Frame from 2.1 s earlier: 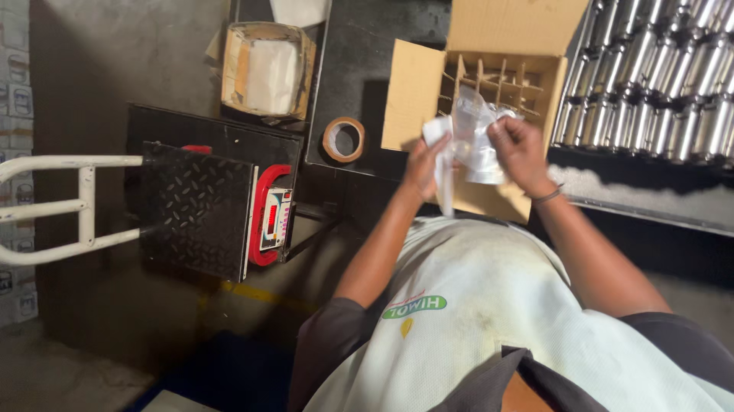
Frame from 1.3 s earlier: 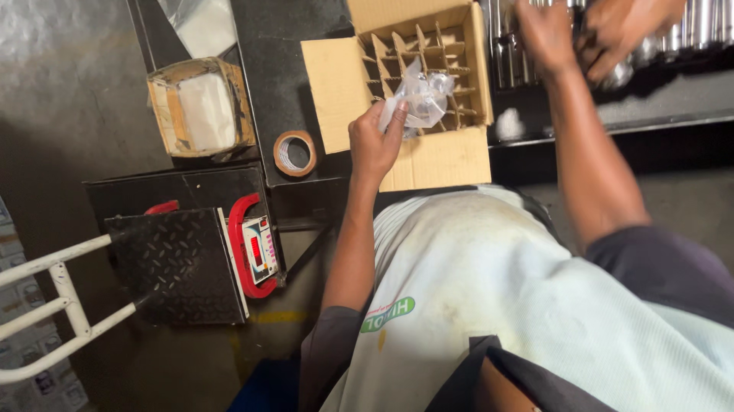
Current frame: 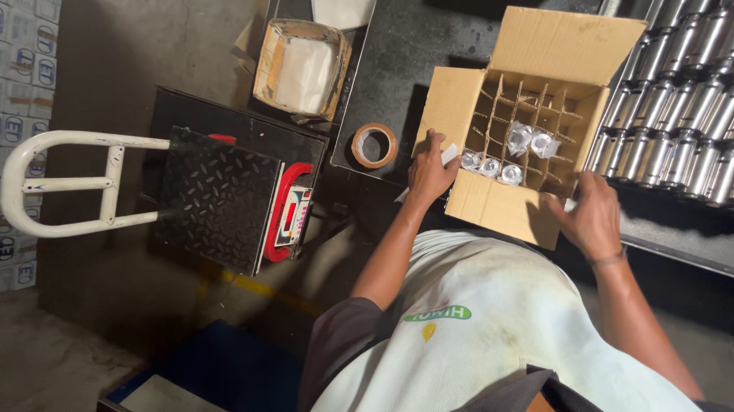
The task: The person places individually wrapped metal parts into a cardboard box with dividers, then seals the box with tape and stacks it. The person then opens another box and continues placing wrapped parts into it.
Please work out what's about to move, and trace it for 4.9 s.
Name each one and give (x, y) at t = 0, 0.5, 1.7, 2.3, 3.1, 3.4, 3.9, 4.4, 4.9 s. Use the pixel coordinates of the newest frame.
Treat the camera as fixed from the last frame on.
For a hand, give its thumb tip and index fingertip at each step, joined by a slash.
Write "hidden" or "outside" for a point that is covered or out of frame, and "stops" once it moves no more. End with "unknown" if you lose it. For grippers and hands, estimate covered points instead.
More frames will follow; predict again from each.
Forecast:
thin bundle of plastic bags: (442, 160) (445, 158) (472, 162) (524, 182) (455, 192) (471, 186) (503, 183) (508, 162) (488, 176)
metal cylinder: hidden hidden hidden (540, 191) (512, 186) hidden hidden hidden hidden
metal cylinder: hidden hidden hidden hidden hidden hidden hidden (619, 158) (539, 195)
clear plastic bag: hidden hidden (500, 173) (532, 182) (510, 186) hidden hidden hidden hidden
clear plastic bag: hidden hidden hidden hidden hidden hidden (520, 192) (537, 167) (531, 187)
left hand: (460, 158)/(442, 131) (457, 162)/(439, 135) (493, 163)/(475, 167) (543, 181)/(541, 174) (470, 168)/(473, 165) (485, 168)/(483, 150) (521, 186)/(518, 182) (526, 164)/(513, 167) (507, 151)/(507, 161)
right hand: (542, 194)/(571, 179) (524, 222)/(548, 199) (573, 197)/(612, 177) (547, 212)/(552, 195) (501, 191)/(527, 182) (510, 181)/(524, 177) (523, 204)/(538, 174) (617, 164)/(612, 182) (545, 194)/(531, 179)

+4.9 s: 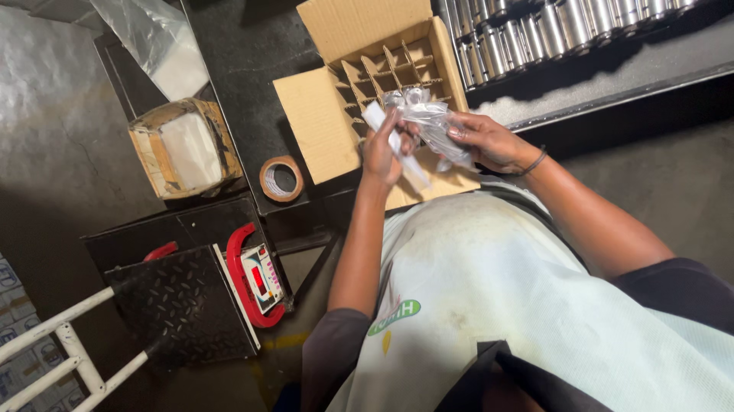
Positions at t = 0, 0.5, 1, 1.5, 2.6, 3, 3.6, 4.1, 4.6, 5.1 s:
thin bundle of plastic bags: (395, 143) (386, 165) (394, 148) (397, 129) (449, 132) (375, 165) (383, 158) (390, 144) hidden hidden
metal cylinder: hidden hidden hidden hidden (466, 115) (480, 124) (428, 115) (420, 114) stops
clear plastic bag: (436, 128) (447, 118) hidden hidden hidden hidden hidden hidden hidden hidden
clear plastic bag: hidden hidden (407, 121) (419, 134) (437, 121) (458, 102) (428, 115) (420, 114) hidden hidden
clear plastic bag: hidden hidden hidden hidden hidden hidden hidden hidden (417, 129) (388, 129)
left hand: (395, 111)/(401, 119) (384, 140)/(385, 134) (397, 128)/(402, 114) (413, 122)/(413, 128) (448, 121)/(454, 121) (361, 131)/(367, 139) (375, 130)/(377, 128) (380, 116)/(384, 108) (402, 134)/(392, 146) (375, 135)/(367, 148)
right hand: (449, 128)/(433, 120) (447, 128)/(447, 109) (422, 109)/(424, 117) (423, 142)/(421, 112) (460, 110)/(460, 103) (475, 136)/(493, 116) (426, 112)/(426, 108) (419, 125)/(415, 113) (441, 112)/(446, 111) (504, 104)/(529, 75)

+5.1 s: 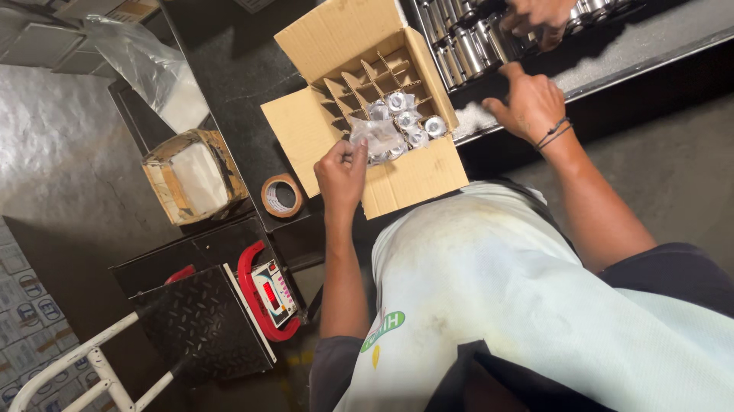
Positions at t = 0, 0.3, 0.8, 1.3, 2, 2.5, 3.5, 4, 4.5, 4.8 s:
metal cylinder: (500, 41) (497, 41) (421, 122) (402, 131) (426, 105) (439, 117) (448, 128) (448, 128) (446, 130) (446, 124)
clear plastic bag: (376, 137) (401, 132) (396, 130) (398, 126) hidden hidden hidden hidden hidden hidden
left hand: (364, 144)/(358, 158) (390, 135)/(384, 150) (427, 135)/(431, 138) (353, 156)/(365, 165) (321, 177)/(333, 181) (225, 156)/(212, 154) (211, 174)/(200, 168) (224, 158)/(209, 165) (220, 166)/(218, 175) (218, 161)/(217, 165)
right hand: (490, 100)/(511, 69) (489, 62)/(510, 68) (431, 129)/(427, 108) (406, 132)/(401, 115) (428, 111)/(434, 98) (444, 124)/(457, 124) (454, 134)/(468, 138) (456, 136)/(468, 140) (453, 139)/(466, 141) (453, 133)/(466, 134)

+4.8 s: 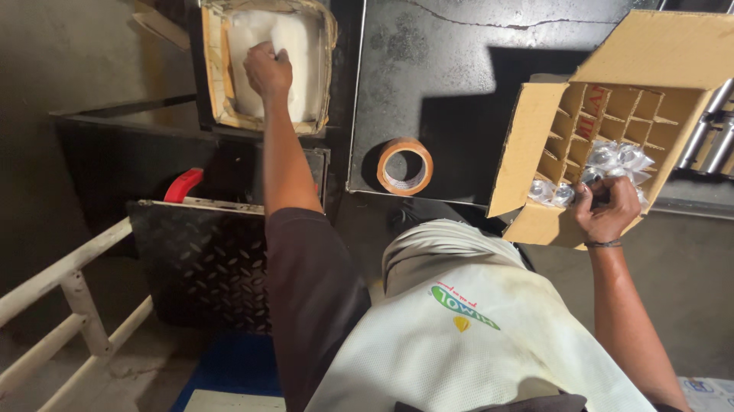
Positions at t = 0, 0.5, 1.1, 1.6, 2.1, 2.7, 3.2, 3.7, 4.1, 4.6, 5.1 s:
thick bundle of plastic bags: (270, 48) (397, 49) (589, 220) (599, 238) (600, 227) (592, 176) (598, 165) (598, 135) (576, 157) (553, 159) (570, 162)
clear plastic bag: hidden hidden hidden hidden hidden hidden hidden hidden hidden (621, 193) (596, 155)
left hand: (285, 46)/(282, 51) (395, 105)/(382, 113) (567, 217)/(570, 172) (557, 240)/(572, 210) (534, 211)/(536, 184) (606, 171)/(605, 175) (710, 194)/(685, 184) (664, 146)/(661, 147) (584, 148)/(585, 131) (578, 158)/(562, 156) (585, 173)/(571, 158)
right hand: (584, 184)/(598, 194) (577, 176)/(580, 172) (612, 215)/(606, 193) (631, 242)/(623, 207) (626, 236)/(627, 226) (570, 203)/(581, 172) (556, 171)/(555, 165) (548, 171)/(548, 163) (591, 179)/(595, 168) (655, 179)/(644, 182) (673, 159)/(716, 149)

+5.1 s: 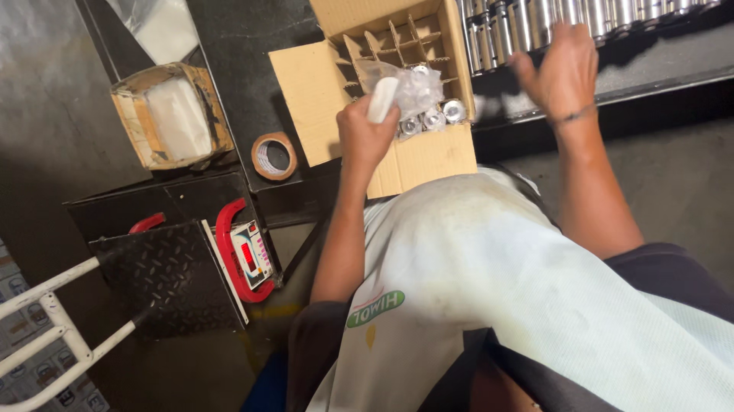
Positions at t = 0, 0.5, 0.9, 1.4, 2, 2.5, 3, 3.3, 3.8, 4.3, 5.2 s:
thick bundle of plastic bags: (382, 101) (427, 107) (356, 161) (373, 143) (363, 106) (416, 123) (357, 116) (368, 114) (427, 128) (352, 161) (384, 142)
metal cylinder: hidden (453, 104) (418, 119) hidden hidden hidden hidden hidden hidden hidden hidden
metal cylinder: hidden hidden hidden hidden hidden hidden hidden (524, 29) (419, 95) (362, 90) (356, 94)
clear plastic bag: (407, 87) (414, 78) (404, 117) hidden hidden hidden hidden hidden hidden hidden hidden
clear plastic bag: hidden hidden hidden (359, 113) (481, 54) (434, 120) (355, 95) (392, 87) (391, 97) (364, 93) (365, 91)
left hand: (403, 105)/(392, 98) (438, 112)/(433, 94) (353, 129)/(358, 130) (361, 124)/(371, 112) (389, 104)/(377, 107) (424, 133)/(420, 118) (374, 116)/(361, 112) (382, 110)/(375, 108) (422, 135)/(423, 109) (343, 129)/(348, 137) (358, 117)/(363, 99)
right hand: (507, 63)/(540, 38) (469, 111)/(471, 101) (414, 115)/(397, 106) (383, 120)/(388, 109) (480, 72)/(488, 41) (433, 120)/(426, 89) (495, 72)/(518, 49) (524, 48)/(532, 60) (440, 112)/(438, 91) (372, 96)/(363, 79) (381, 107)/(385, 100)

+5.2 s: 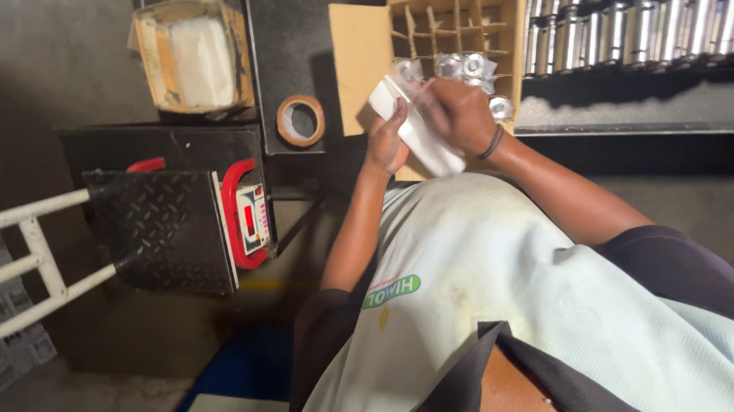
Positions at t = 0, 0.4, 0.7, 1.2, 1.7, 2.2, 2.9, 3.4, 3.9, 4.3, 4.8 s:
thick bundle of plastic bags: (415, 128) (428, 111) (414, 85) (453, 102) (379, 135) (384, 144) (407, 130) (429, 106) (431, 123) (424, 92) (427, 90)
metal cylinder: hidden hidden hidden (474, 85) (425, 93) (422, 92) hidden hidden hidden hidden hidden
clear plastic bag: hidden (458, 121) (431, 65) (429, 70) (419, 94) (417, 94) hidden hidden hidden hidden hidden
clear plastic bag: hidden hidden hidden hidden hidden hidden hidden hidden (455, 109) (470, 83) (459, 71)
left hand: (395, 97)/(403, 81) (460, 101)/(455, 97) (424, 91)/(412, 79) (455, 106)/(464, 81) (374, 99)/(374, 108) (381, 116)/(382, 117) (391, 102)/(396, 86) (449, 98)/(442, 91) (450, 101)/(444, 103) (437, 102)/(425, 94) (444, 89)/(433, 94)
right hand: (425, 90)/(430, 84) (462, 109)/(456, 65) (568, 25)/(588, 10) (479, 107)/(476, 78) (435, 110)/(436, 85) (422, 92)/(423, 81) (411, 106)/(420, 103) (447, 118)/(441, 77) (459, 109)/(453, 68) (485, 102)/(496, 61) (585, 62)/(605, 67)

